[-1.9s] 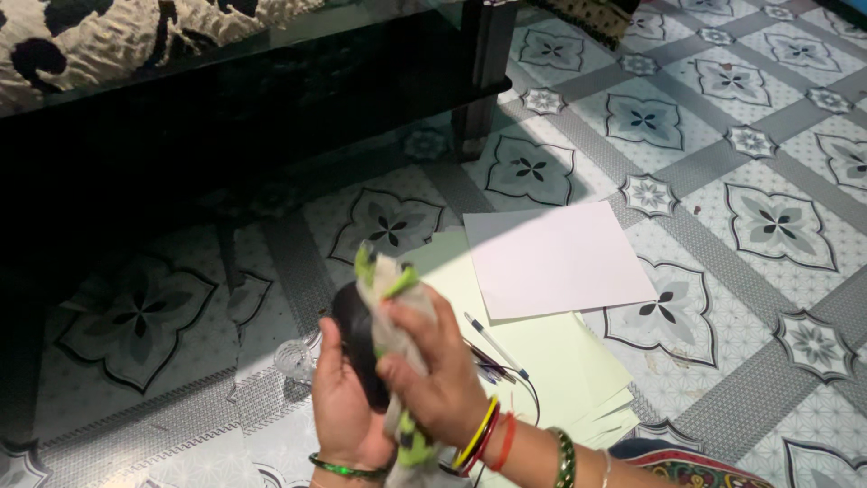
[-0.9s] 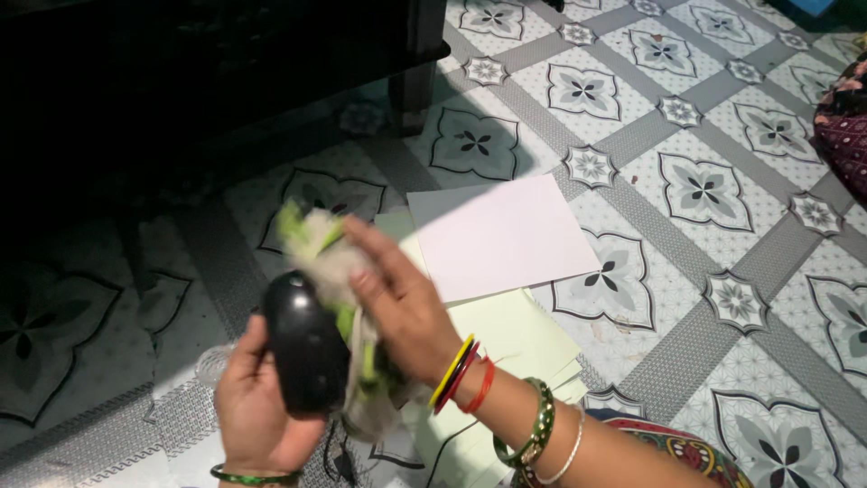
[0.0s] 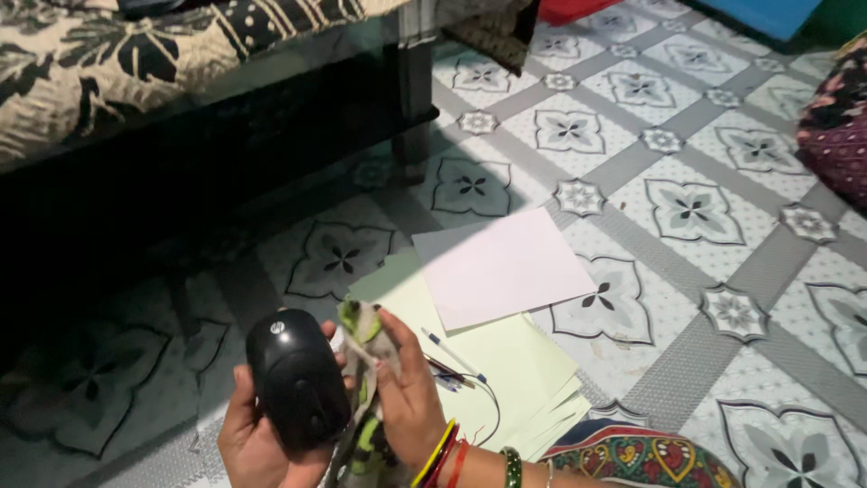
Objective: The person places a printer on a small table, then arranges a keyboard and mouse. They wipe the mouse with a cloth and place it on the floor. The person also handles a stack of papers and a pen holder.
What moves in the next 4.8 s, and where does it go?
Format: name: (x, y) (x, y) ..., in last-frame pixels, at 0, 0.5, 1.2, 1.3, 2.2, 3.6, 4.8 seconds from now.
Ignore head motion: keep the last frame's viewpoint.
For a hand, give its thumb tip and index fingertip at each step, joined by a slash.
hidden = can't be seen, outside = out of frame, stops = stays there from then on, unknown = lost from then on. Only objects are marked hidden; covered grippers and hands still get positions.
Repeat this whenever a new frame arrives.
black wired computer mouse: (297, 378) (318, 360) (320, 388) (316, 384) (321, 363) (354, 398) (325, 345)
beige cloth with green and black print: (363, 386) (348, 403) (399, 377) (365, 370) (347, 383) (387, 426) (375, 393)
left hand: (236, 367)/(292, 321) (278, 369)/(327, 343) (241, 375)/(307, 323) (232, 382)/(315, 332) (227, 397)/(331, 351) (305, 367)/(348, 335) (295, 364)/(346, 338)
right hand: (376, 364)/(374, 314) (362, 423)/(341, 384) (409, 322)/(389, 299) (373, 387)/(350, 351) (331, 457)/(312, 411) (377, 351)/(363, 331) (348, 421)/(327, 378)

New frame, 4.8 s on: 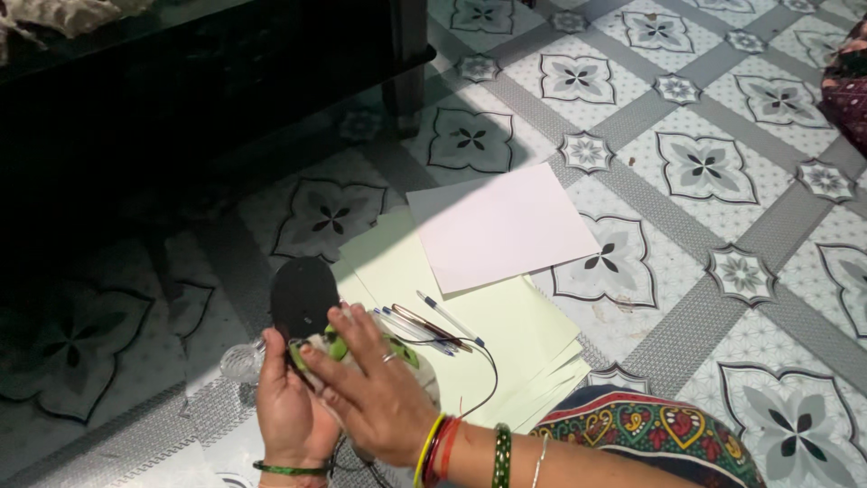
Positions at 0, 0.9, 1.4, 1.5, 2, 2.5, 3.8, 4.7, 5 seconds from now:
black wired computer mouse: (303, 309) (345, 278) (312, 305) (325, 306) (344, 332) (305, 294) (339, 326) (358, 338) (357, 342)
beige cloth with green and black print: (355, 361) (381, 385) (398, 330) (396, 297) (360, 312) (360, 341) (412, 395) stops
pale pink paper sheet: (501, 228) (501, 228) (501, 228) (501, 228) (501, 228) (501, 228) (457, 188) (442, 220) (432, 239)
bunch of pens: (438, 324) (438, 324) (438, 324) (438, 324) (438, 324) (438, 324) (438, 324) (411, 272) (393, 302)
left hand: (271, 329)/(326, 302) (342, 323)/(289, 283) (341, 322)/(310, 291) (330, 317)/(317, 285) (322, 332)/(341, 302) (266, 303)/(314, 274) (320, 333)/(347, 321) (349, 340)/(368, 327) (350, 343)/(366, 331)
right hand: (328, 388)/(304, 344) (361, 291)/(343, 273) (395, 262)/(380, 265) (393, 274)/(388, 251) (353, 305)/(336, 274) (332, 352)/(359, 283) (415, 295)/(432, 272) (427, 294)/(431, 284) (413, 319)/(415, 310)

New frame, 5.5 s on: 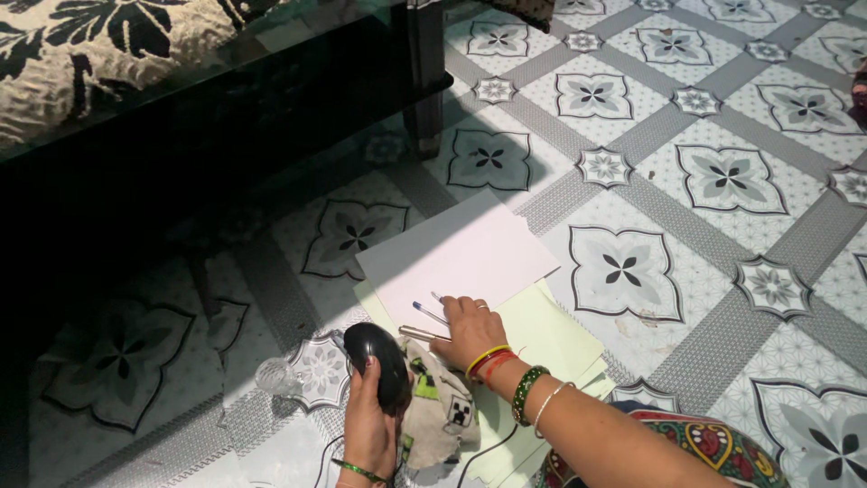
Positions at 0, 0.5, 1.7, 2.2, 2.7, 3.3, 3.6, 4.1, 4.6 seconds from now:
black wired computer mouse: (377, 365) (358, 366) (305, 313) (259, 225) (151, 237) (41, 260) outside (274, 439) (337, 397)
beige cloth with green and black print: (436, 413) (413, 415) (369, 331) (340, 349) (294, 348) (299, 447) (377, 412) (431, 360) (413, 414)
bunch of pens: (429, 321) (450, 322) stops
left hand: (371, 362)/(384, 351) (349, 363)/(365, 350) (275, 325)/(319, 293) (233, 255)/(304, 225) (165, 247)/(234, 213) (96, 241)/(215, 196) (22, 205)/(171, 170) (295, 366)/(326, 372) (340, 385)/(349, 386)
right hand: (435, 345)/(447, 300) (395, 370)/(400, 337) (398, 293)/(385, 258) (379, 352)/(337, 308) (292, 323)/(303, 284) (244, 419)/(239, 284) (358, 416)/(341, 371) (424, 357)/(402, 318) (392, 410)/(379, 364)

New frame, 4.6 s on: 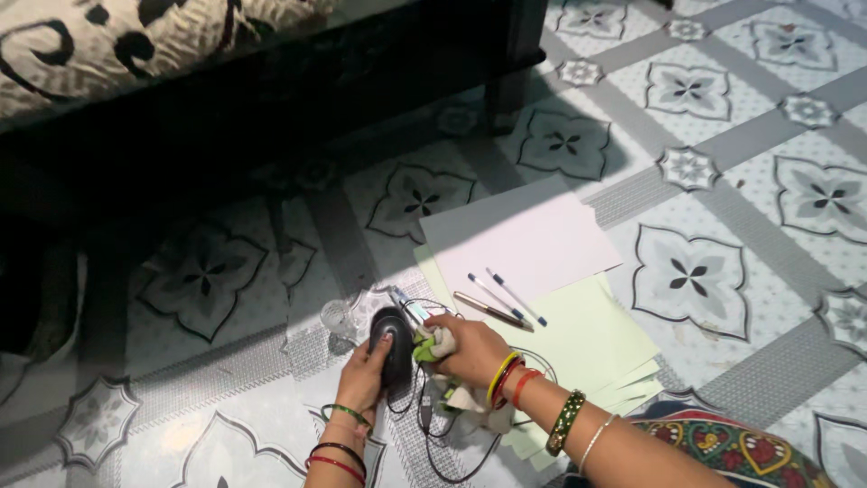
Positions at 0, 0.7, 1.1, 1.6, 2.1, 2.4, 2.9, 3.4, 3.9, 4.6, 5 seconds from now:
black wired computer mouse: (390, 347) (354, 348) (345, 342) (341, 333) stops
beige cloth with green and black print: (454, 377) (435, 391) (408, 406) (448, 385) (480, 341) (485, 321) (470, 310) (390, 328) (387, 338) (426, 362) (471, 331)
left hand: (385, 339)/(392, 342) (355, 341)/(338, 346) (346, 342)/(329, 350) (398, 344)/(375, 334) (388, 363)/(400, 359) (437, 351)/(414, 336) (426, 398)/(423, 370) (362, 311)/(375, 295) (335, 296)/(348, 276) (348, 320)/(354, 320) (424, 346)/(416, 310)
right hand: (435, 369)/(427, 326) (411, 389)/(416, 332) (374, 393)/(388, 340) (416, 371)/(423, 321) (459, 322)/(460, 279) (463, 297)/(471, 255) (451, 293)/(459, 248) (394, 374)/(379, 288) (373, 363)/(368, 277) (424, 364)/(402, 326) (462, 320)/(450, 295)

